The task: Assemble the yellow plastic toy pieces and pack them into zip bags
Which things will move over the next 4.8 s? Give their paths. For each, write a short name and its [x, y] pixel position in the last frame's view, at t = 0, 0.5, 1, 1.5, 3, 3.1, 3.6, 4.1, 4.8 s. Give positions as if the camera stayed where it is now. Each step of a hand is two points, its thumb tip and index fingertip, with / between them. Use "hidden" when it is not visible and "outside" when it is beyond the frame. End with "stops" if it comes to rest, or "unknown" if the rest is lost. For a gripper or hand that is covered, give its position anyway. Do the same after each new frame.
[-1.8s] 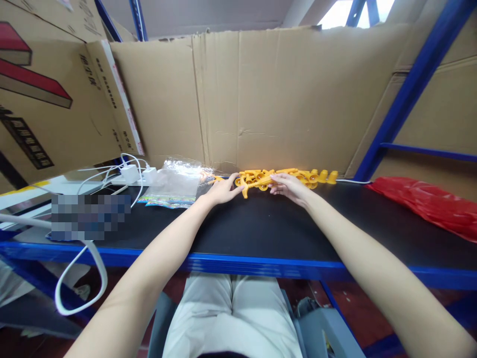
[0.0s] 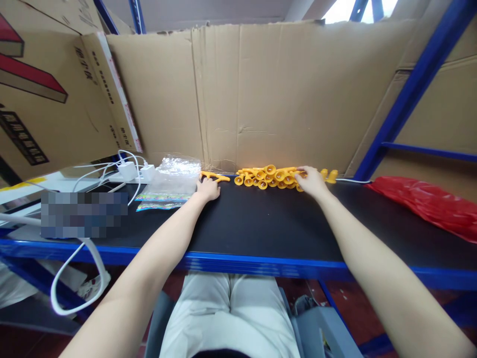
yellow T-handle with metal spiral: [215, 177] [221, 181] [229, 186] [231, 188] stops
left hand: [220, 187]/[219, 186] [235, 189]/[231, 195] [225, 191]/[228, 185] [227, 191]/[228, 190] stops
right hand: [297, 174]/[296, 170] [294, 175]/[292, 170] [295, 174]/[293, 170] [308, 172]/[307, 173] [319, 183]/[315, 178] [321, 178]/[317, 174] [319, 167]/[315, 168] [319, 176]/[323, 174] unknown

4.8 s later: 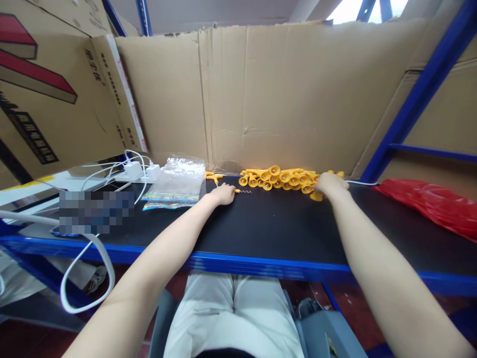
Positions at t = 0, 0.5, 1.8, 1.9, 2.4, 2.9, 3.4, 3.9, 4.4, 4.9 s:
yellow T-handle with metal spiral: [237, 191] [236, 191] [244, 193] [244, 193] [243, 193] [243, 192] [244, 189] stops
yellow bell-shaped plastic sleeve: hidden [276, 190] [264, 193] stops
left hand: [234, 193]/[236, 192] [234, 192]/[233, 185] [241, 194]/[239, 191] stops

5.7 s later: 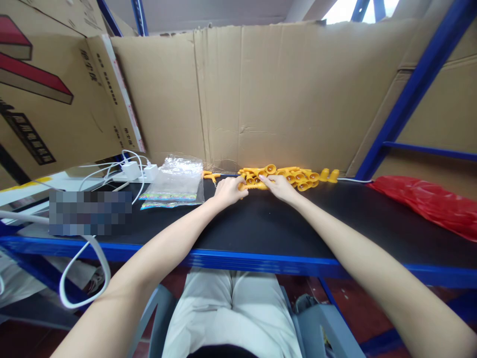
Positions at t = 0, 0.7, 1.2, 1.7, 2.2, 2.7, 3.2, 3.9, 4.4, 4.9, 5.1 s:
right hand: [259, 177]/[270, 189] [259, 183]/[266, 191] [261, 193]/[263, 191] [258, 193]/[263, 191] [261, 190]/[264, 188] [263, 193]/[265, 191] stops

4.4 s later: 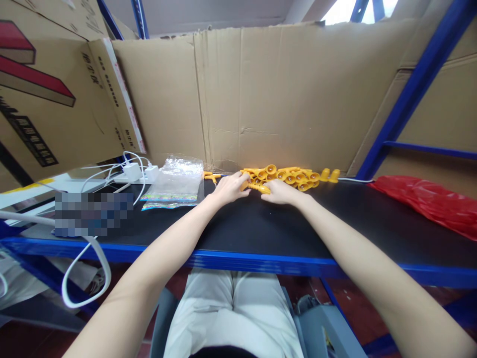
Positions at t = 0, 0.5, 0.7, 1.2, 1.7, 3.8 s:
yellow T-handle with metal spiral: [250, 185] [250, 186] [248, 186] [240, 184] [271, 152] hidden
yellow bell-shaped plastic sleeve: [265, 190] [264, 190] [263, 189] [256, 188] [282, 166] hidden
yellow T-handle with metal spiral: [213, 177] [213, 177] [213, 177] [213, 177] [213, 177] [235, 190]
left hand: [249, 191]/[248, 181] [247, 190]/[247, 183] [245, 189]/[246, 182] [233, 187]/[236, 180] [235, 186]/[236, 173] [230, 189]/[229, 193]
right hand: [264, 196]/[264, 195] [263, 196]/[266, 197] [263, 195]/[264, 194] [258, 196]/[254, 184] [278, 171]/[282, 161] [321, 187]/[321, 181]

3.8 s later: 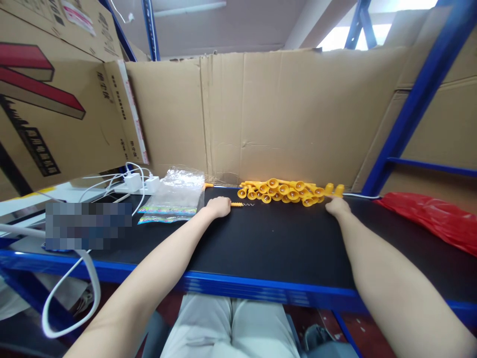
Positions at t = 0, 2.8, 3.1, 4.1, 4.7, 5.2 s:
yellow bell-shaped plastic sleeve: [329, 189] [316, 202] [315, 200] hidden [273, 204] [266, 207]
right hand: [326, 202]/[324, 196] [310, 205]/[312, 204] [309, 203]/[311, 203] [308, 208]/[306, 207] [272, 210]/[268, 207] [273, 213]/[267, 198]

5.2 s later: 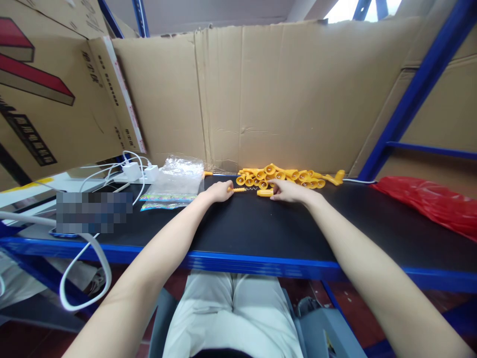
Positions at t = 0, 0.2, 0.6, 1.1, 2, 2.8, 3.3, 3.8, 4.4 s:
yellow bell-shaped plastic sleeve: [265, 193] [266, 189] [261, 189] [257, 187] [262, 186] stops
left hand: [233, 192]/[232, 190] [233, 192]/[232, 190] [235, 192]/[234, 190] [236, 191]/[237, 185] [239, 191]/[240, 184] [240, 190]/[240, 184] [239, 190]/[239, 184] [240, 190]/[239, 185] [245, 191]/[244, 186]
right hand: [271, 199]/[266, 184] [273, 195]/[271, 189] [268, 195]/[265, 186] [264, 188]/[262, 185] [266, 175]/[270, 193] [264, 180]/[267, 193] [263, 188]/[266, 187] [262, 185]/[264, 190] [264, 176]/[267, 187]

